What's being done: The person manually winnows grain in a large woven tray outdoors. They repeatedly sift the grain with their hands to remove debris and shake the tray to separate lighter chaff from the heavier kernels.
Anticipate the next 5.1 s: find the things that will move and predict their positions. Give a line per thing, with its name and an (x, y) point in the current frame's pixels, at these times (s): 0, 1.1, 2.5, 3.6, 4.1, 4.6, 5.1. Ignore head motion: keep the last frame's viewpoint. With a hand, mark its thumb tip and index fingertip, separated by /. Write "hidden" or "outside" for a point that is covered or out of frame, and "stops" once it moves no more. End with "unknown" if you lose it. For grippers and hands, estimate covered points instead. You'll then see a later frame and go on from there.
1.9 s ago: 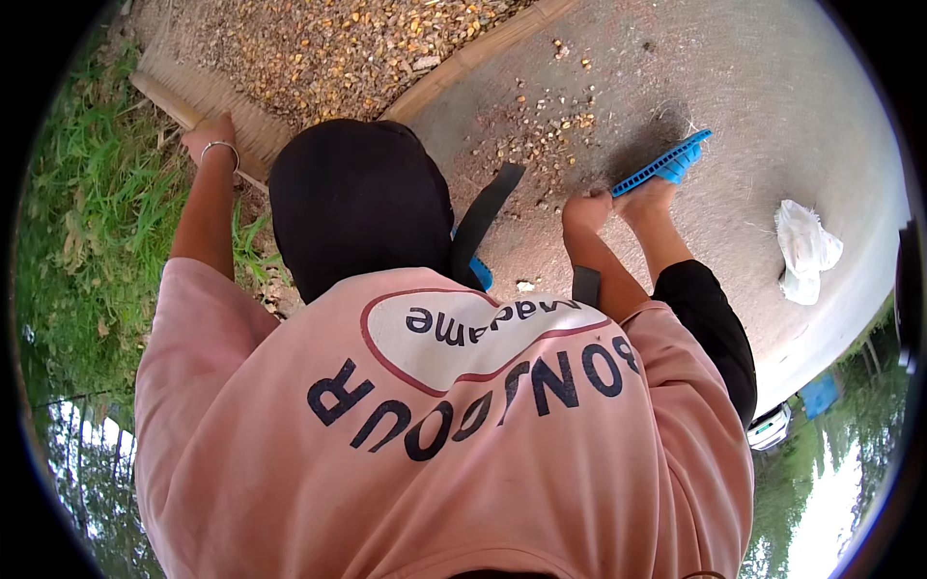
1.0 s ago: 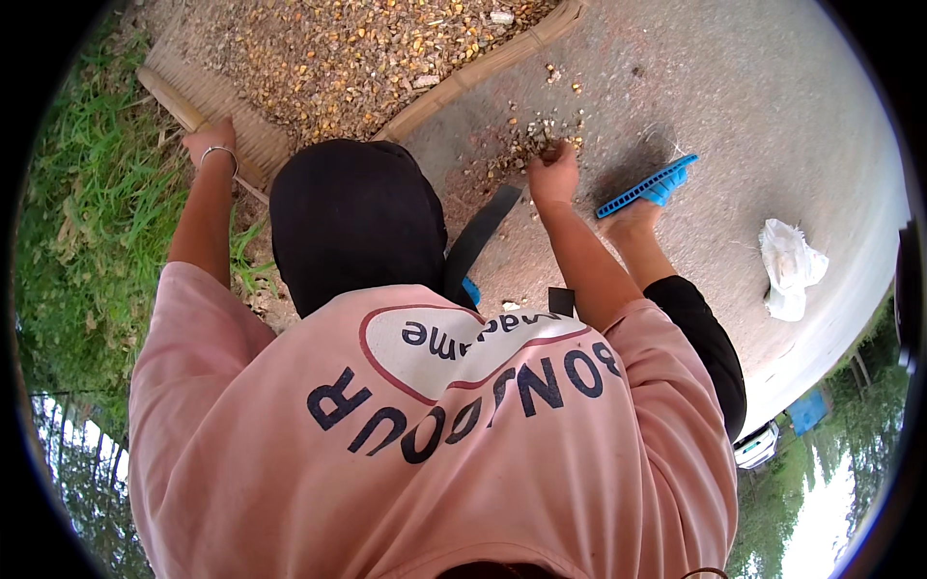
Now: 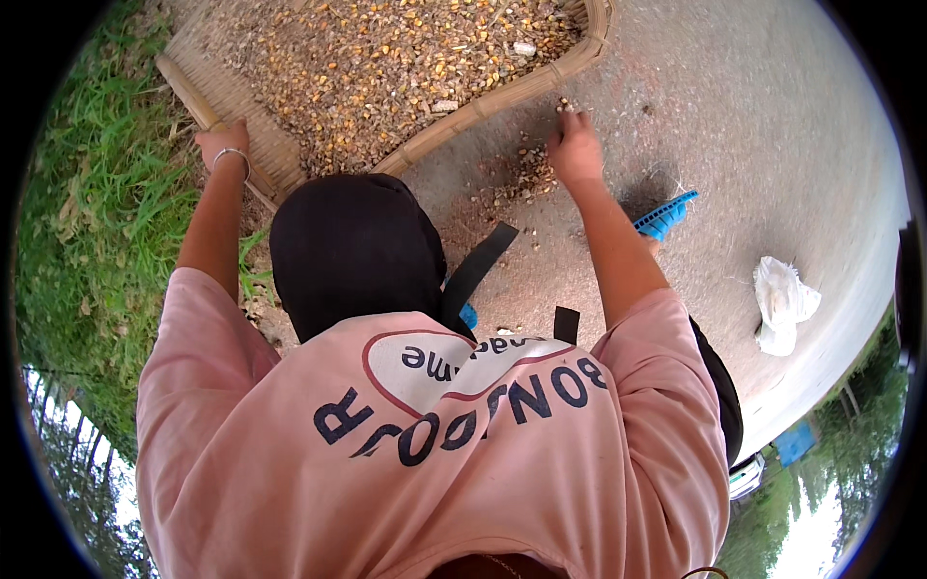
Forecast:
large woven bamboo tray of grain: (369, 46) (381, 61) (388, 69) hidden (399, 75) stops
right hand: (559, 132)/(562, 121) (603, 175)/(613, 147) (541, 116)/(551, 92) (523, 206)/(519, 189) (513, 151)/(514, 144) (503, 197)/(497, 169) (507, 201)/(495, 194)

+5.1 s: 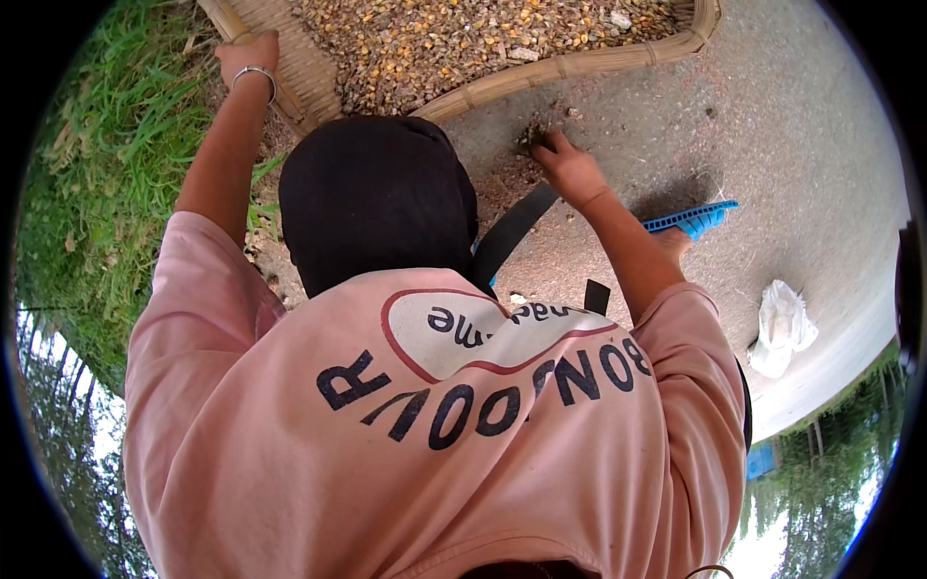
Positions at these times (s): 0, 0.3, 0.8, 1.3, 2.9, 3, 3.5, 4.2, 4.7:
large woven bamboo tray of grain: (456, 14) (461, 16) (468, 20) outside outside outside outside outside outside
left hand: (276, 33)/(223, 52) (276, 32)/(227, 50) (281, 26)/(228, 47) (278, 27)/(238, 44) (302, 74)/(259, 87) (307, 74)/(262, 88) (315, 79)/(268, 98) (317, 72)/(271, 95) (317, 71)/(268, 96)
right hand: (547, 162)/(537, 152) (551, 159)/(546, 148) (592, 147)/(592, 134) (580, 170)/(576, 165) outside outside (514, 46)/(510, 32) outside outside

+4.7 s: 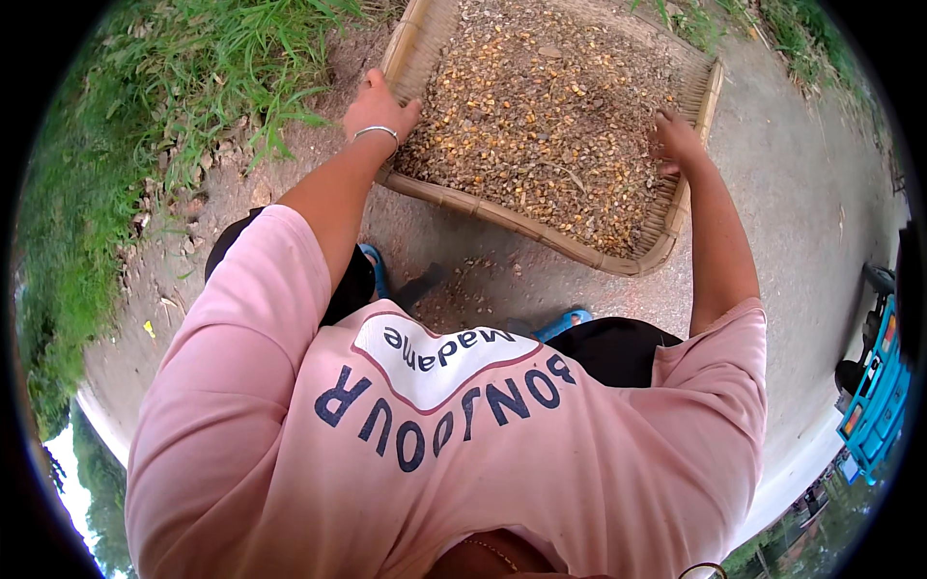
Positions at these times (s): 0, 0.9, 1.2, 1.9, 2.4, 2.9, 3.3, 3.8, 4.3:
left hand: (416, 103)/(377, 81) (423, 102)/(379, 80) (425, 101)/(380, 79) (432, 95)/(384, 74) stops
right hand: (643, 118)/(645, 118) (631, 138)/(633, 146) (578, 130)/(580, 131) (574, 161)/(576, 154) (575, 123)/(581, 101) (545, 111)/(520, 98) (567, 133)/(553, 126) (586, 197)/(582, 191) (596, 157)/(590, 136)

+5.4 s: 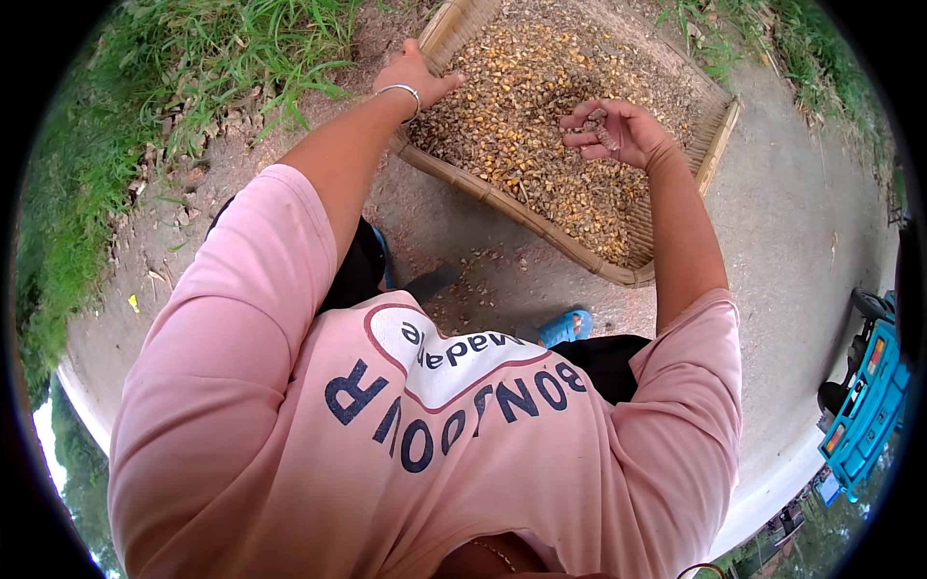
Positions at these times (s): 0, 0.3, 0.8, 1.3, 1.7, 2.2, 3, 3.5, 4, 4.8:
large woven bamboo tray of grain: (568, 119) (554, 125) (566, 111) (561, 120) (566, 116) (581, 106) (583, 99) (577, 98) (575, 109) (567, 121)
left hand: (460, 79)/(412, 50) (457, 77)/(404, 42) (457, 73)/(410, 48) (458, 75)/(410, 41) (457, 78)/(410, 49) (442, 72)/(405, 47) (429, 66)/(404, 56) (422, 75)/(402, 61) (427, 93)/(406, 85) (427, 84)/(409, 82)
right hand: (600, 104)/(580, 112) (562, 22)/(546, 26) (493, 173)/(490, 161) (607, 169)/(595, 136) (555, 159)/(597, 121) (614, 92)/(630, 85) (565, 111)/(594, 110) (530, 143)/(553, 111) (538, 154)/(554, 122) (561, 174)/(563, 154)

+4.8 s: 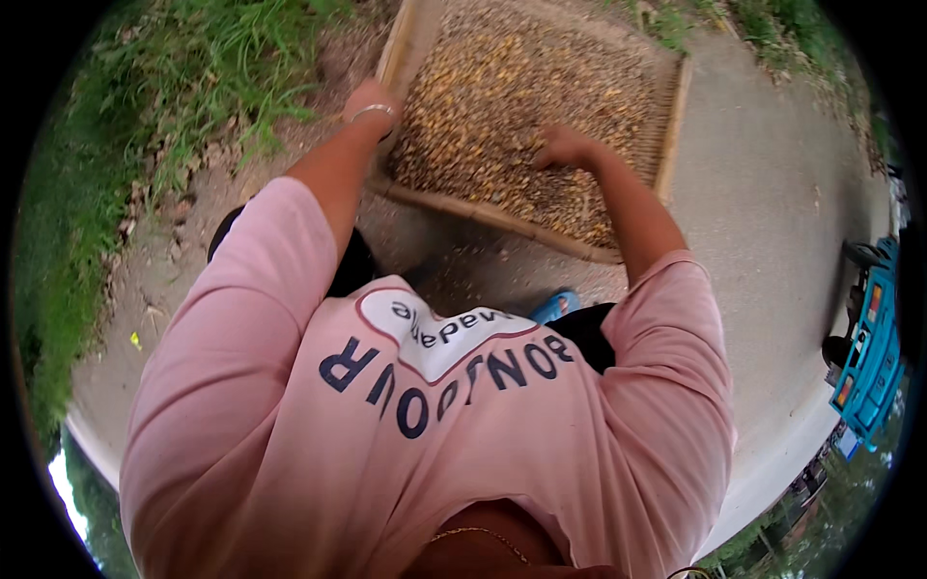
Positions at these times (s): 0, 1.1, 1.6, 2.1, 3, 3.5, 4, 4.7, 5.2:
right hand: (530, 163)/(530, 144) (573, 160)/(566, 147) (550, 166)/(542, 154) (555, 160)/(546, 146) (556, 139)/(553, 136) (544, 156)/(544, 151) (512, 193)/(495, 188) (511, 167)/(518, 172) outside

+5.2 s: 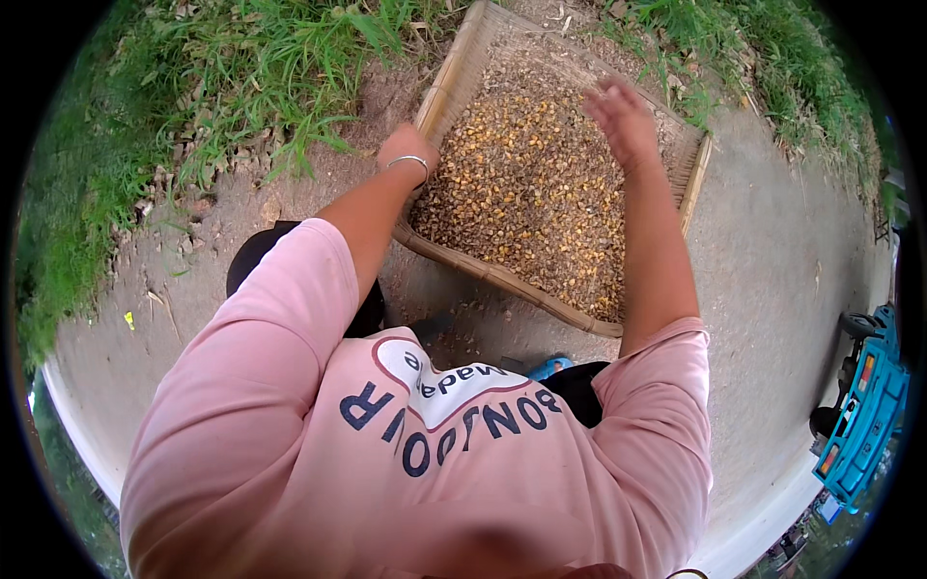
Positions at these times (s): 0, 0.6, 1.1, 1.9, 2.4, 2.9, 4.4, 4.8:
right hand: (619, 79)/(613, 67) (563, 130)/(561, 112) (561, 137)/(560, 125) (554, 165)/(563, 146) (623, 204)/(623, 179) (546, 174)/(551, 138) (600, 147)/(596, 139) (606, 141)/(610, 135)

